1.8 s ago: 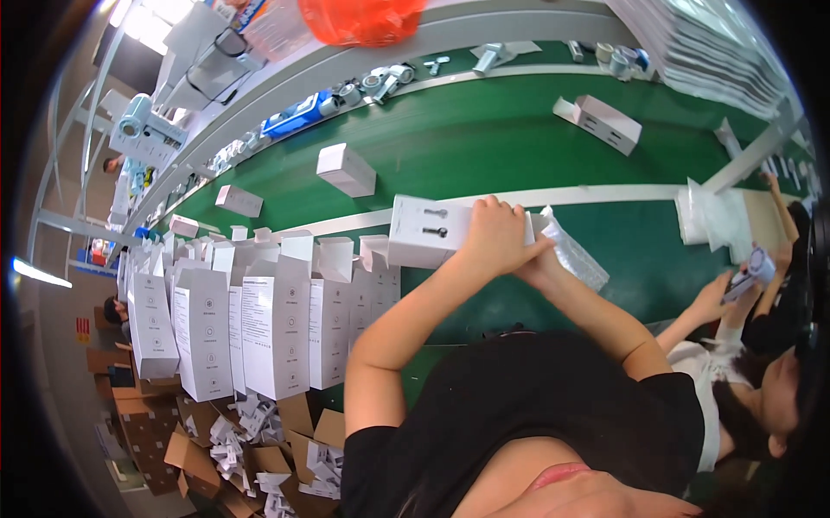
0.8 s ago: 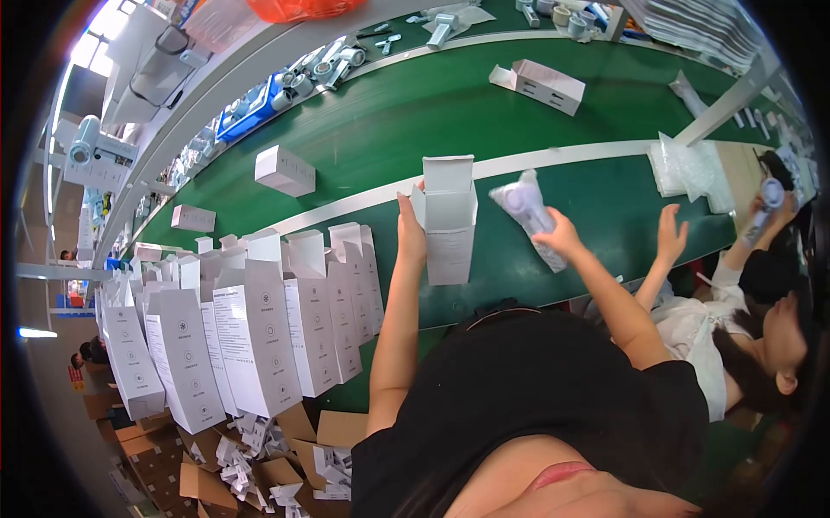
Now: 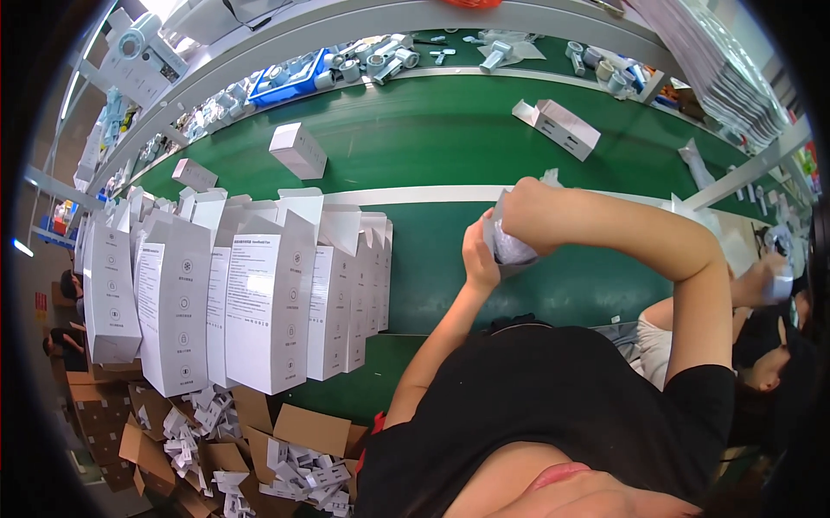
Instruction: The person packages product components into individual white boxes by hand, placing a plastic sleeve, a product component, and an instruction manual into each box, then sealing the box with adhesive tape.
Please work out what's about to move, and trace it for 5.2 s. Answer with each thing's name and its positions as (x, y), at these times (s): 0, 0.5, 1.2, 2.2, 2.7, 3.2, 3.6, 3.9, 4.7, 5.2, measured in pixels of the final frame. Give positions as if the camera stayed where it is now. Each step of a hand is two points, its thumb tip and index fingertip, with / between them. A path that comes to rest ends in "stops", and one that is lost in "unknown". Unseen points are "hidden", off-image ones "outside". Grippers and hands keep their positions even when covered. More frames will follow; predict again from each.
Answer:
white product box: (508, 249) (486, 241) (513, 233) (492, 246) (483, 244) (444, 119) (452, 94) stops
white product box: (564, 128) (564, 128) (564, 128) (564, 128) (564, 128) (564, 128) (480, 111) (515, 131) (530, 163) (585, 127)
bubble-wrapped handheld fan: (512, 233) (487, 238) (504, 242) hidden hidden hidden hidden hidden hidden hidden
left hand: (473, 237)/(489, 212) (472, 250)/(471, 220) (502, 266)/(495, 237) (499, 267)/(470, 219) (501, 270)/(472, 219) (480, 279)/(449, 252) (470, 279)/(449, 259) (475, 209)/(443, 185) (541, 207)/(563, 159) (539, 184)/(561, 136)
right hand: (546, 238)/(523, 227) (508, 257)/(498, 245) (528, 260)/(525, 238) (491, 266)/(476, 240) (490, 274)/(474, 241) (435, 147)/(425, 117) (483, 147)/(491, 112) (510, 192)/(530, 156) (541, 187)/(525, 179) (558, 199)/(540, 191)

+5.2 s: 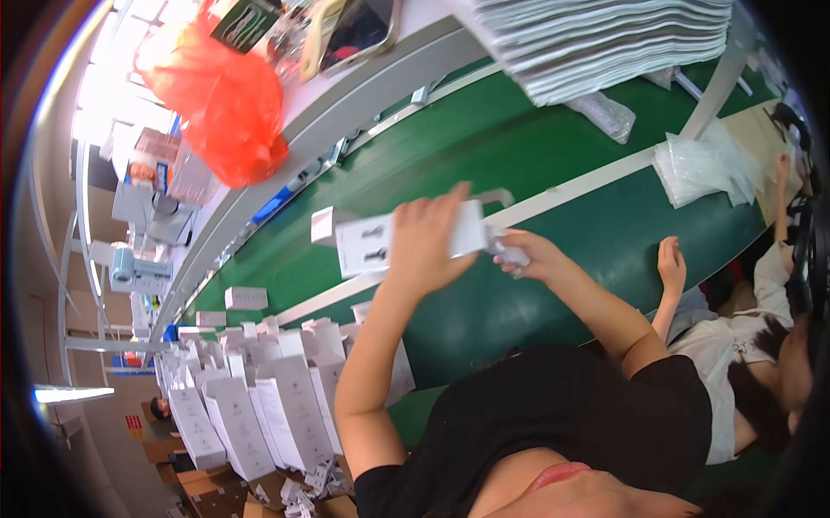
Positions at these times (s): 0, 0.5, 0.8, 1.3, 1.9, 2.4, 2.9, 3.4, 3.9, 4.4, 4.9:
white product box: (405, 238) (453, 319) (455, 288) (451, 308) (435, 316) (427, 325) (435, 322) stops
bubble-wrapped handheld fan: (603, 114) (565, 162) (533, 200) (465, 275) (429, 318) (423, 336) (433, 330) hidden hidden hidden hidden
left hand: (461, 248)/(456, 191) (422, 295)/(411, 272) (431, 276)/(415, 255) (456, 285)/(429, 255) (450, 318)/(426, 290) (461, 321)/(431, 309) (473, 323)/(453, 307) (480, 321)/(455, 304) (484, 323)/(432, 291) stops
right hand: (509, 231)/(490, 230) (636, 118)/(619, 94) (579, 117)/(558, 106) (525, 254)/(489, 247) (481, 309)/(463, 295) (470, 328)/(455, 317) (474, 321)/(458, 296) (450, 305)/(425, 282) (461, 333)/(435, 312) (464, 341)/(433, 317) (479, 323)/(470, 302)

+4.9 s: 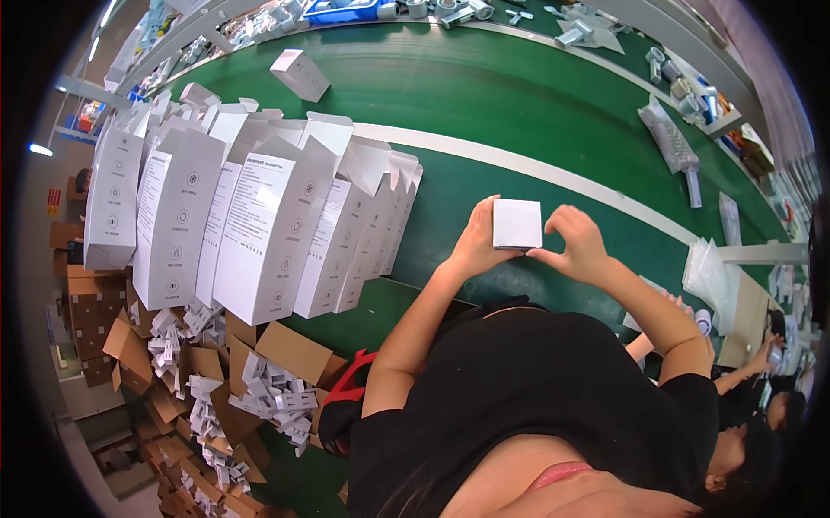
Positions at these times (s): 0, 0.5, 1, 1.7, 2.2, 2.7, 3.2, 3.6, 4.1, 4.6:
white product box: (516, 225) (521, 229) (518, 224) (537, 92) (582, 82) stops
white product box: (270, 233) (270, 233) (270, 233) (270, 233) (268, 214) (554, 254) (555, 237) (498, 186) (487, 169) (502, 187)
bubble-wrapped handheld fan: (667, 135) (667, 135) (667, 135) (667, 135) (667, 135) (667, 135) (667, 135) (667, 135) (667, 135) (589, 95)
left hand: (518, 250)/(501, 197) (518, 252)/(499, 205) (519, 252)/(501, 203) (336, 231)/(271, 193) (291, 216)/(249, 166) (537, 292)/(522, 144) (566, 214)/(564, 176) (587, 223)/(576, 184) (574, 199)/(546, 174) (469, 150)/(482, 150)
right hand: (536, 252)/(542, 228) (536, 254)/(546, 259) (537, 244)/(544, 225) (533, 105)/(534, 72) (544, 186)/(551, 140) (570, 291)/(567, 197) (585, 255)/(578, 211) (577, 219)/(567, 200) (547, 200)/(536, 192) (591, 93)/(600, 89)

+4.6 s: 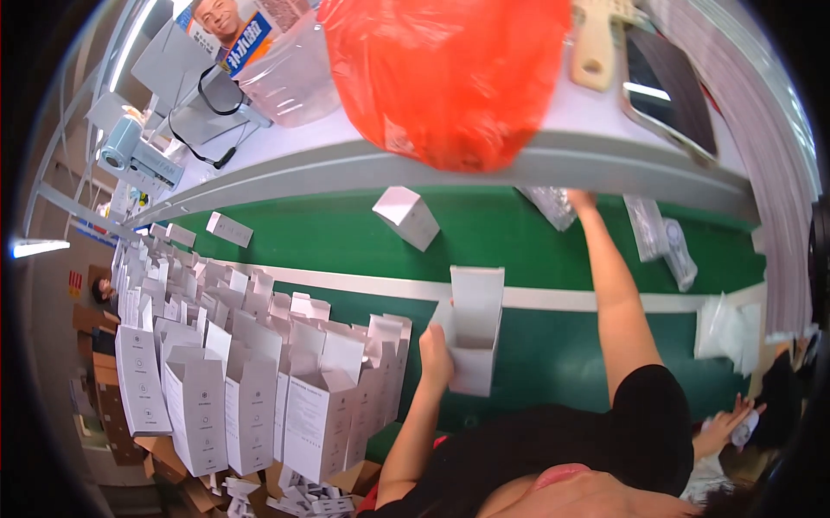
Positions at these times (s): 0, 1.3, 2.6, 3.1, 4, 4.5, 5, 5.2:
white product box: (472, 347) (483, 395) (496, 409) (480, 408) (429, 319) (385, 245) stops
bubble-wrapped handheld fan: (551, 205) (476, 401) hidden hidden hidden hidden hidden hidden
bubble-wrapped handheld fan: (645, 227) (645, 227) (645, 227) (645, 227) (645, 227) (511, 202) (518, 325) (526, 376)
left hand: (433, 323)/(449, 310) (496, 382)/(477, 352) (509, 390)/(483, 362) (513, 388)/(488, 342) (487, 384)/(456, 357) (473, 393)/(457, 374) (469, 389)/(458, 369) (391, 420)/(361, 405)
right hand: (560, 181)/(568, 170) (514, 394)/(510, 383) (510, 401)/(501, 379) (504, 397)/(485, 371) (467, 300)/(445, 266) (498, 208)/(522, 174) (528, 348)/(529, 311) (524, 358)/(530, 322)

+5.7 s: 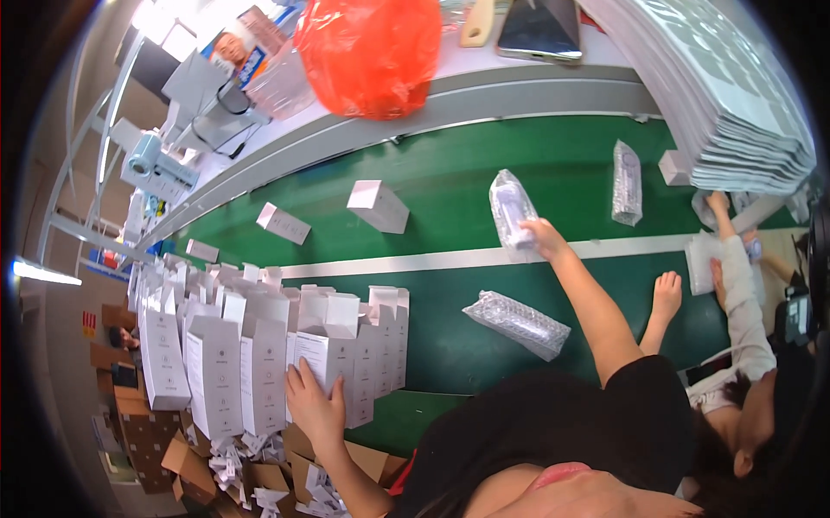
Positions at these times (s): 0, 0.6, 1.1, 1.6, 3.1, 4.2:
white product box: (322, 369) (330, 343) (449, 276) (539, 300) (429, 333) (490, 326)
bubble-wrapped handheld fan: (515, 216) (558, 312) stops
bubble-wrapped handheld fan: (626, 183) (626, 183) (609, 235) hidden (611, 298) (611, 298)
left hand: (337, 383)/(301, 362) (350, 370)/(313, 340) (461, 320)/(417, 281) (521, 333)/(507, 291) (405, 300)/(414, 280) (500, 338)/(476, 302)
right hand: (523, 229)/(520, 222) (612, 213)/(636, 201) (613, 261)/(617, 246) (551, 330)/(578, 274) (547, 300)/(553, 276) (519, 310)/(527, 298)

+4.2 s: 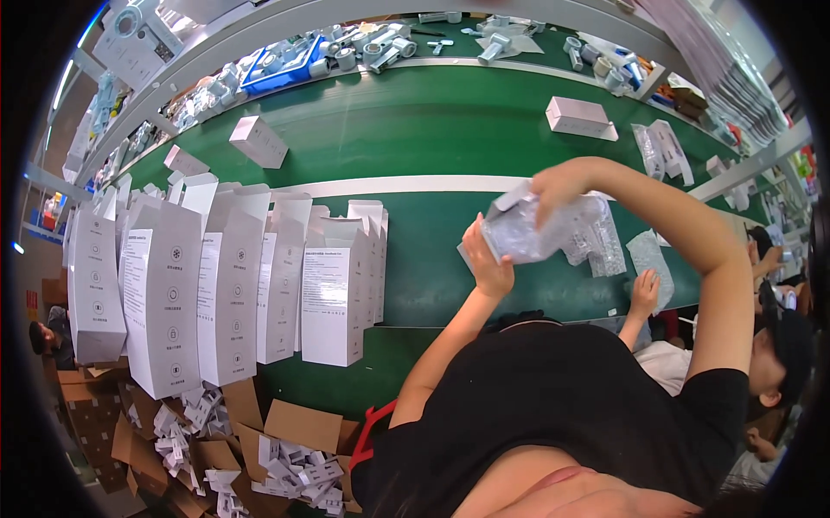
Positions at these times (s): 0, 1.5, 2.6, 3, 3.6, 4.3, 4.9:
white product box: (499, 240) (488, 232) (489, 219) (487, 226) (495, 225) (485, 228) (477, 234)
bubble-wrapped handheld fan: (532, 231) (496, 233) (496, 230) (497, 229) (497, 232) hidden hidden
left hand: (512, 252)/(482, 215) (496, 249)/(460, 218) (494, 241)/(492, 231) (490, 251)/(489, 242) (490, 258)/(490, 239) (494, 257)/(494, 229) (495, 255)/(463, 210)
right hand: (539, 218)/(539, 211) (527, 203)/(513, 190) (516, 221)/(508, 192) (514, 236)/(505, 212) (518, 256)/(510, 238) (519, 229)/(511, 199) (487, 248)/(465, 221)

